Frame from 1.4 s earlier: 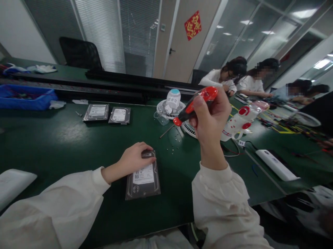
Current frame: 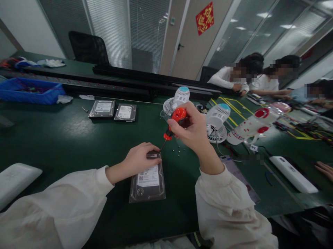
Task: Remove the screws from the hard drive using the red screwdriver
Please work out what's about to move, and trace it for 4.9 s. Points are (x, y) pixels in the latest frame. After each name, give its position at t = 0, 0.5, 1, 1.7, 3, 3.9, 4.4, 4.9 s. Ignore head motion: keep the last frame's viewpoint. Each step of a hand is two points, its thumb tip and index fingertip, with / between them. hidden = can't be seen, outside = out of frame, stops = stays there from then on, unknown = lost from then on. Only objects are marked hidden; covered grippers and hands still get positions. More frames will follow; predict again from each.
right hand: (167, 121)/(174, 117) (172, 122)/(178, 126) (175, 123)/(178, 121) (174, 120)/(179, 121) (175, 124)/(180, 116) (178, 123)/(180, 120) (178, 127)/(180, 117) (172, 119)/(178, 120)

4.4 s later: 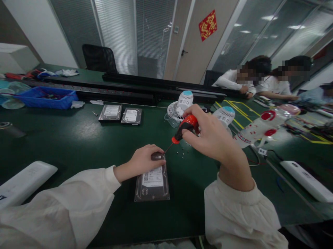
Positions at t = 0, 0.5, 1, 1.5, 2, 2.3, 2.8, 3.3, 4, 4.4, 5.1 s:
right hand: (181, 129)/(184, 120) (175, 122)/(182, 122) (181, 130)/(179, 122) (179, 126)/(174, 115) (179, 124)/(174, 120) (180, 125)/(172, 120) (177, 123)/(176, 119) (178, 119)/(179, 118) (179, 123)/(181, 119) (181, 124)/(181, 120) (181, 123)/(184, 121)

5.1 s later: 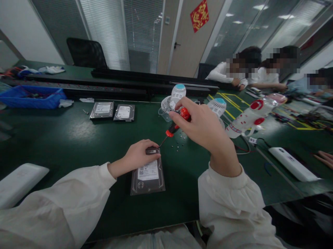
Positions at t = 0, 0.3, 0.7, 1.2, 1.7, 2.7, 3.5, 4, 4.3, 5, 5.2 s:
right hand: (172, 115)/(176, 113) (173, 116)/(176, 111) (171, 116)/(176, 110) (175, 119)/(175, 110) (173, 118)/(176, 109) (176, 119)/(177, 108) (173, 119)/(173, 112) (174, 120)/(173, 110) (176, 122)/(173, 109) (175, 121)/(174, 110) (172, 119)/(175, 112)

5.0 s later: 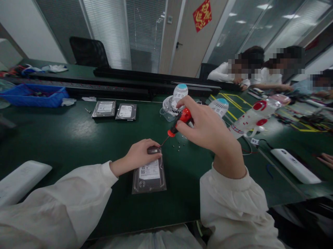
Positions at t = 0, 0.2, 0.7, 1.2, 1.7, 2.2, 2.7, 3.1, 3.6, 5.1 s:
right hand: (177, 121)/(176, 110) (174, 119)/(177, 112) (176, 120)/(178, 113) (176, 122)/(177, 112) (177, 119)/(178, 112) (173, 117)/(174, 107) (175, 120)/(174, 110) (176, 120)/(175, 110) (176, 121)/(177, 109) (173, 121)/(176, 117)

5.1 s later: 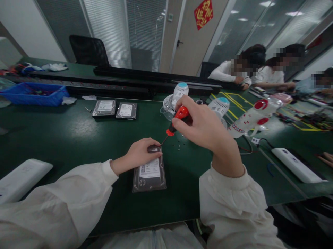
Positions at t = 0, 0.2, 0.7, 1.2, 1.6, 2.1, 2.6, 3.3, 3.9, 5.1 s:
red and black screwdriver: (172, 128) (173, 128) (174, 129) (197, 138) (199, 174) (192, 177) (194, 176) (200, 177) (174, 164) (174, 164)
dark hard drive with white label: (149, 169) (149, 169) (149, 169) (149, 169) (148, 167) (149, 168) (149, 168) (149, 168) (150, 160) (147, 110)
left hand: (161, 153)/(160, 146) (161, 153)/(160, 147) (161, 152)/(160, 147) (161, 153)/(160, 147) (161, 147)/(159, 147) (162, 145)/(158, 147) (178, 140)/(177, 140) (139, 179)/(138, 158) (138, 179)/(136, 169) (144, 118)/(142, 112)
right hand: (173, 120)/(177, 115) (175, 119)/(178, 113) (176, 121)/(179, 116) (199, 130)/(206, 131) (198, 185)/(199, 177) (187, 189)/(190, 177) (189, 189)/(192, 179) (193, 186)/(200, 174) (162, 177)/(165, 173) (155, 123)/(157, 118)

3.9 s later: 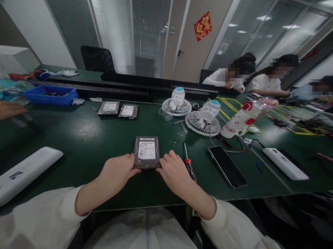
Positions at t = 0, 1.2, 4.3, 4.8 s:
dark hard drive with white label: (147, 152) (147, 110) stops
gray hard drive with white label: (129, 111) (129, 111) (138, 162) (141, 161)
left hand: (136, 168)/(135, 160) (144, 118)/(142, 112) (138, 179)/(146, 173) (142, 177)/(149, 172)
right hand: (157, 167)/(160, 165) (153, 122)/(156, 118) (252, 167)/(257, 173) (191, 162)/(175, 151)

